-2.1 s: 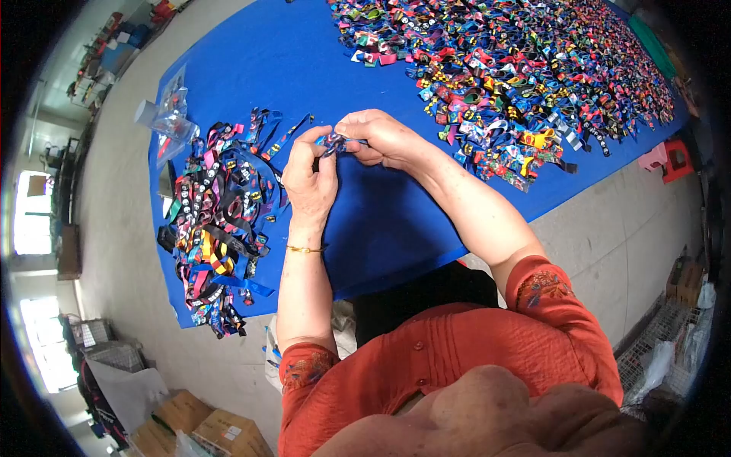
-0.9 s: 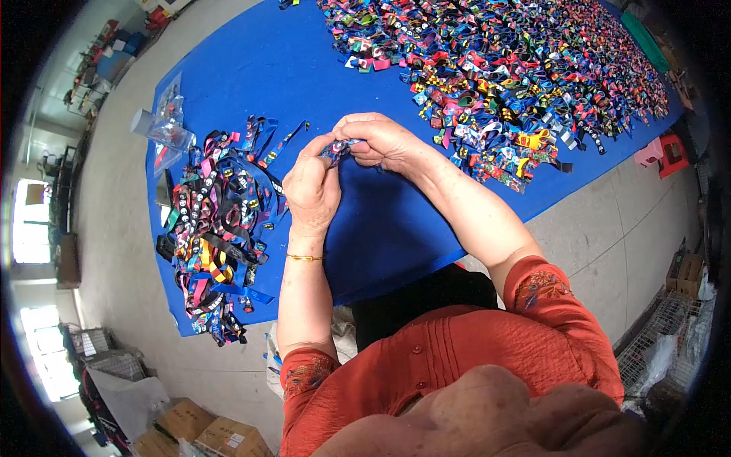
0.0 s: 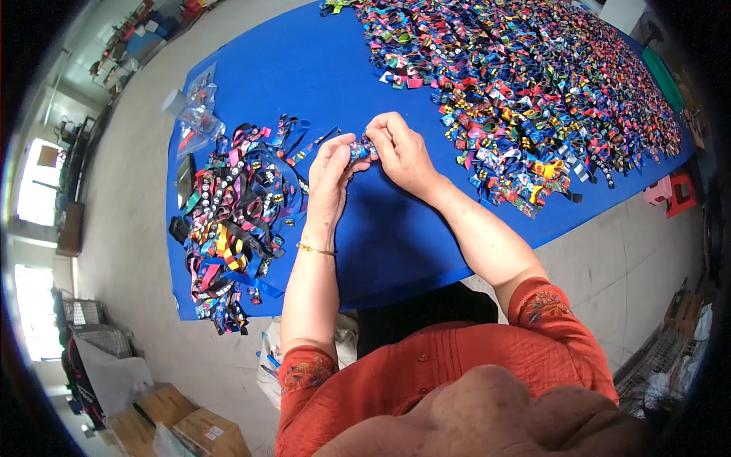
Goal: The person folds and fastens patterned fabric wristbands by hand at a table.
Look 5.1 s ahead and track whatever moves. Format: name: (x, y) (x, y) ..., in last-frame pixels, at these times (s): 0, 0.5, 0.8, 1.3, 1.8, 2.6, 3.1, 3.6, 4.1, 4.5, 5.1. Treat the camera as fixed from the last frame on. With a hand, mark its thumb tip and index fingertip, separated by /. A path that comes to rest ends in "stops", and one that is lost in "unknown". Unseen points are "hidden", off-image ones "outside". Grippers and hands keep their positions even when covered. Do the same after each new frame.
left hand: (347, 147)/(352, 135) (332, 161)/(327, 130) (352, 150)/(352, 138) (351, 151)/(354, 145) (358, 156)/(363, 157) (343, 147)/(346, 148) (343, 148)/(340, 146) (354, 152)/(354, 145) (338, 146)/(326, 139) (355, 151)/(356, 142) (365, 157)/(364, 153)
right hand: (373, 131)/(374, 130) (374, 127)/(374, 129) (369, 136)/(370, 134) (364, 146)/(363, 143) (367, 142)/(370, 140) (365, 138)/(363, 135) (374, 126)/(372, 132) (363, 135)/(363, 138) (374, 122)/(376, 122) (370, 129)/(362, 131) (363, 145)/(369, 144)

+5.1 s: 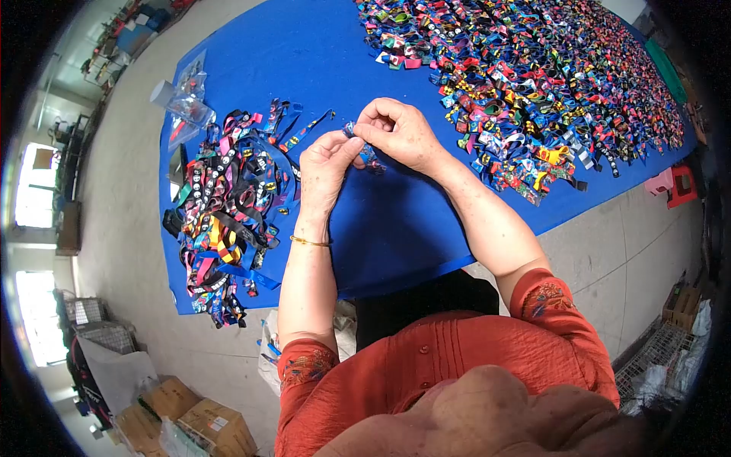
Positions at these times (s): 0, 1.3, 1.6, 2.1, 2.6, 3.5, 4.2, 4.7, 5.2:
blue multicolor patterned wristband: (362, 147) (350, 134) (345, 143) (362, 146) (370, 143) (365, 135) (376, 115) (379, 115) (376, 131)
left hand: (360, 142)/(360, 137) (342, 135)/(337, 139) (331, 130)/(331, 136) (363, 141)/(360, 141) (360, 140)/(356, 146) (355, 127)/(357, 130) (363, 108)/(361, 117) (359, 106)/(363, 116) (358, 122)/(347, 128)
right hand: (358, 129)/(364, 127) (355, 136)/(360, 130) (349, 141)/(350, 138) (355, 128)/(354, 126) (360, 119)/(359, 120) (371, 108)/(373, 112) (384, 96)/(386, 96) (387, 96)/(387, 100) (388, 108)/(396, 109)

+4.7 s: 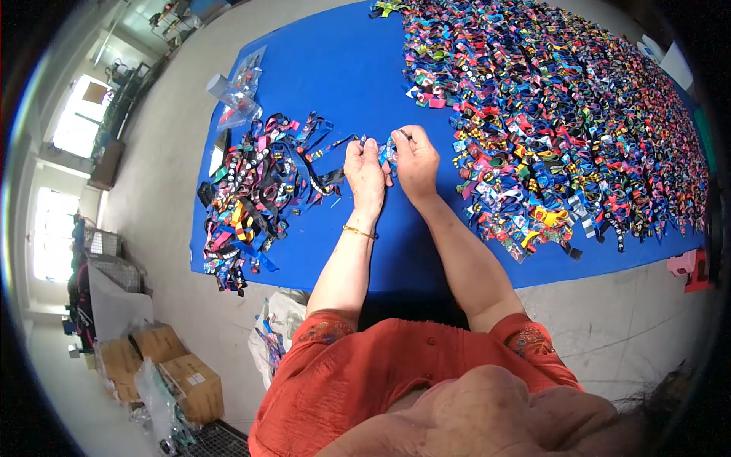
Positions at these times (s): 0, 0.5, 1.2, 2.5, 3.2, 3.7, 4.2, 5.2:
blue multicolor patterned wristband: (386, 151) (385, 162) (400, 160) (397, 162) (394, 175) stops
left hand: (371, 139)/(374, 148) (372, 151)/(362, 154) (388, 164)/(390, 158) (391, 168)/(399, 167) (395, 168)/(399, 163) (394, 169)/(398, 165) (397, 173)/(396, 171) (393, 167)/(392, 168)
right hand: (397, 134)/(397, 138) (399, 144)/(408, 145) (419, 136)/(422, 132) (400, 148)/(406, 149) (262, 329)/(270, 319) (264, 341)/(267, 327) (274, 336)/(275, 312) (286, 180)/(281, 174)

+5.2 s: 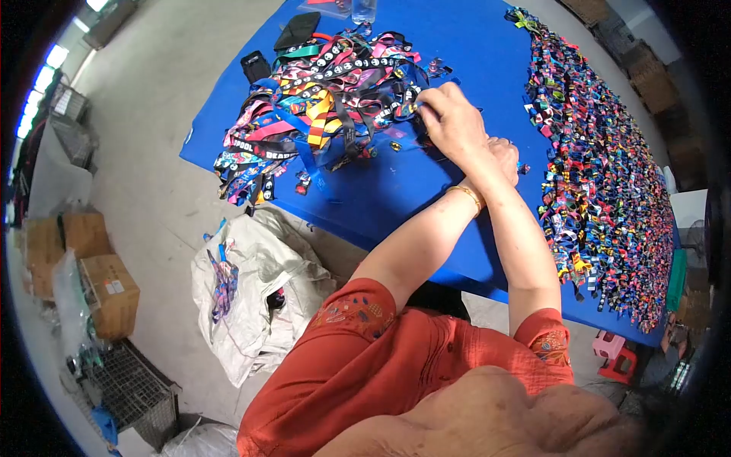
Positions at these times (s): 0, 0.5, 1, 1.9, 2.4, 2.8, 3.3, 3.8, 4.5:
blue wristband with red and yellow logos: (418, 105) (541, 103) (536, 151) (541, 147) (532, 145) (529, 147) (523, 143) (535, 155) (522, 142)
left hand: (509, 163)/(506, 162) (517, 152)/(517, 149) (523, 127)/(532, 137) (527, 139)/(526, 146) (523, 144)/(528, 145) (528, 141)/(529, 142) (517, 127)/(516, 127) (532, 161)/(528, 161) (527, 137)/(525, 140)
right hand: (426, 109)/(423, 100) (575, 101)/(572, 98) (569, 146)/(557, 137) (557, 160)/(544, 151) (543, 154)/(536, 159) (536, 156)/(531, 163) (547, 153)/(542, 157) (542, 154)/(537, 155) (525, 160)/(527, 147)

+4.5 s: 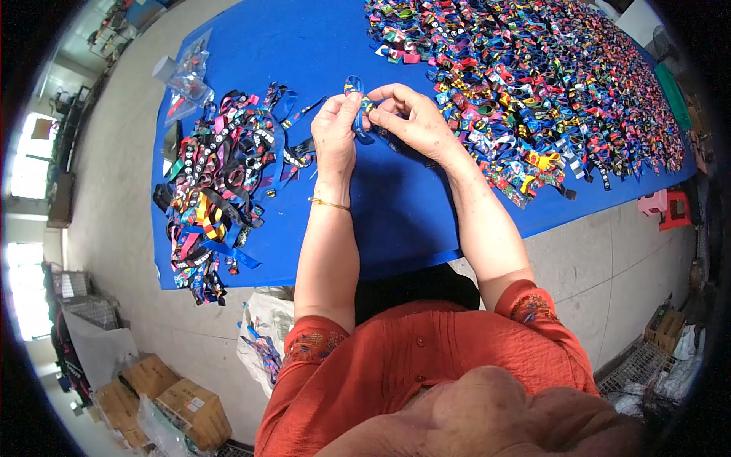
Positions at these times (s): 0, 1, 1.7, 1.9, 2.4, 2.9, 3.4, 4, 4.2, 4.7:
blue wristband with red and yellow logos: (359, 103) (347, 101) (350, 102) (356, 102) (374, 101) (365, 100) (362, 98) (365, 103) (371, 102) (377, 96)
left hand: (356, 96)/(362, 97) (329, 94)/(339, 96) (331, 95)/(340, 98) (342, 95)/(351, 97) (361, 97)/(368, 99) (354, 93)/(359, 94) (344, 93)/(349, 93) (353, 93)/(361, 100) (360, 93)/(368, 102) (373, 98)/(377, 104)
right hand: (374, 117)/(372, 100) (386, 95)/(388, 94) (394, 92)/(393, 83) (392, 94)/(391, 92) (396, 92)/(389, 86) (398, 84)/(399, 76) (402, 81)/(406, 73) (387, 91)/(385, 82) (384, 94)/(380, 85) (390, 89)/(395, 83)

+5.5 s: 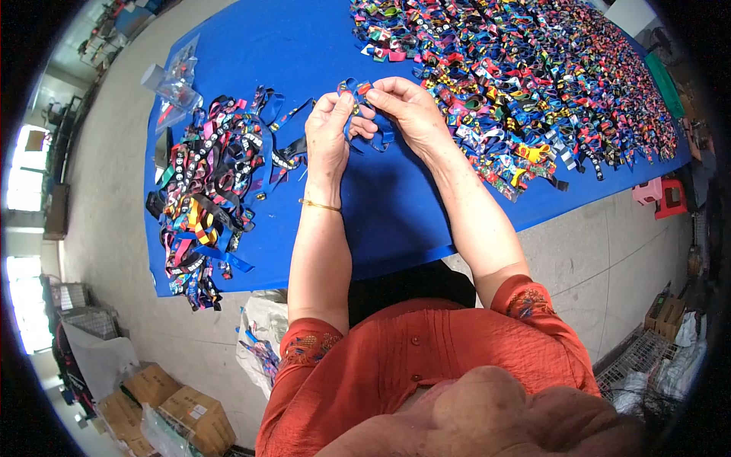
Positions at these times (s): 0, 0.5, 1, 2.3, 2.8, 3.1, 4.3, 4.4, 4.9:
blue wristband with red and yellow logos: (358, 94) (358, 93) (358, 105) (366, 107) (358, 102) (357, 102) (368, 107) (361, 104) (358, 105)
left hand: (345, 95)/(353, 98) (352, 97)/(353, 97) (357, 106)/(348, 101) (359, 99)/(358, 106) (353, 98)/(351, 101) (352, 98)/(351, 101) (366, 103)/(361, 106) (360, 101)/(357, 106) (357, 103)/(352, 107)
right hand: (372, 92)/(370, 90) (370, 93)/(368, 90) (365, 100)/(361, 97) (374, 90)/(374, 79) (365, 101)/(365, 84) (364, 108)/(360, 85) (374, 92)/(375, 88) (368, 101)/(371, 97) (368, 113)/(373, 106)

